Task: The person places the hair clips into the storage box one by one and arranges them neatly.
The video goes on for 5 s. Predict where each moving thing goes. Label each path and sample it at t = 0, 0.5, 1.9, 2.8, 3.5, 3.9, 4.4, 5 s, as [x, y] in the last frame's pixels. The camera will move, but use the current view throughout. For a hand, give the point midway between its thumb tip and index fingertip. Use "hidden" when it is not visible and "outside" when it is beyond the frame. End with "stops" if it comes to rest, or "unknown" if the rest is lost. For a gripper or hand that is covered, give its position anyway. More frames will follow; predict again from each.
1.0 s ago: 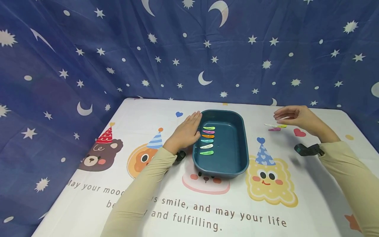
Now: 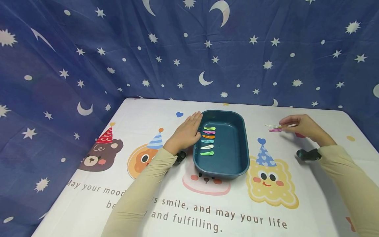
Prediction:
pink hair clip: [275, 130] [275, 130] [275, 130] [276, 130] [276, 127] [266, 126] [250, 130] [234, 134]
right hand: [279, 127] [279, 129] [279, 131] [278, 132] [279, 129] [270, 128] [254, 130] [239, 133]

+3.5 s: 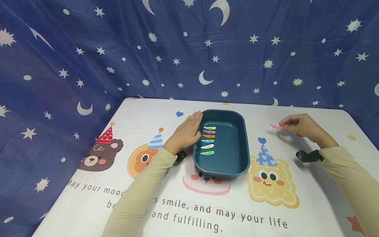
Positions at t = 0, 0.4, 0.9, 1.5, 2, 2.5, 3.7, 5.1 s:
pink hair clip: [276, 126] [266, 125] [250, 129] [234, 133] [224, 140] [220, 146] [223, 151] [224, 152]
right hand: [279, 128] [270, 127] [255, 130] [239, 133] [228, 139] [224, 144] [226, 150] [229, 140]

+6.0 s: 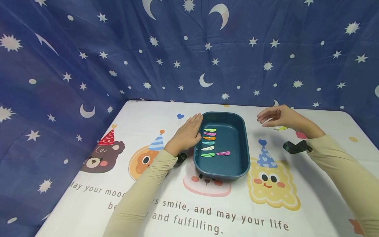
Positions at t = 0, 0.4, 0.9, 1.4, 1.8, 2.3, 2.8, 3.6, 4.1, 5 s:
yellow hair clip: [282, 128] [282, 128] [282, 128] [282, 128] [283, 128] [283, 129] [283, 130] [287, 129] [278, 127] [258, 124]
right hand: [259, 122] [274, 121] [281, 124] [283, 127] [284, 129] [284, 130] [285, 131] [289, 132] unknown

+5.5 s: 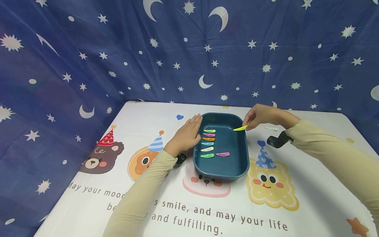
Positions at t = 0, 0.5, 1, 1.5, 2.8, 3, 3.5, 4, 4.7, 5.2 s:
yellow hair clip: [240, 128] [229, 134] [222, 137] [220, 142] [221, 146] stops
right hand: [245, 129] [234, 134] [226, 137] [224, 141] [225, 146] [225, 146] [225, 146] [224, 141] [230, 132] [244, 119]

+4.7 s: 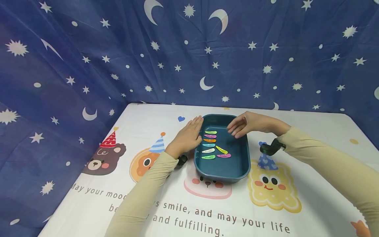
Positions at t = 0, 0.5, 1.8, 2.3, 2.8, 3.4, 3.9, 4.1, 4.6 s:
right hand: [231, 133] [245, 121] [274, 123] [275, 126] [275, 129] stops

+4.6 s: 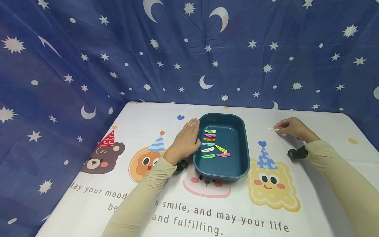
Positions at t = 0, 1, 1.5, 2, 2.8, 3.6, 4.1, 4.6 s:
white hair clip: [273, 129] [273, 129] [273, 129] [273, 130] [273, 122] [261, 118] [247, 121] [234, 126]
right hand: [275, 130] [275, 131] [274, 131] [275, 131] [274, 125] [264, 120] [251, 122] [239, 126]

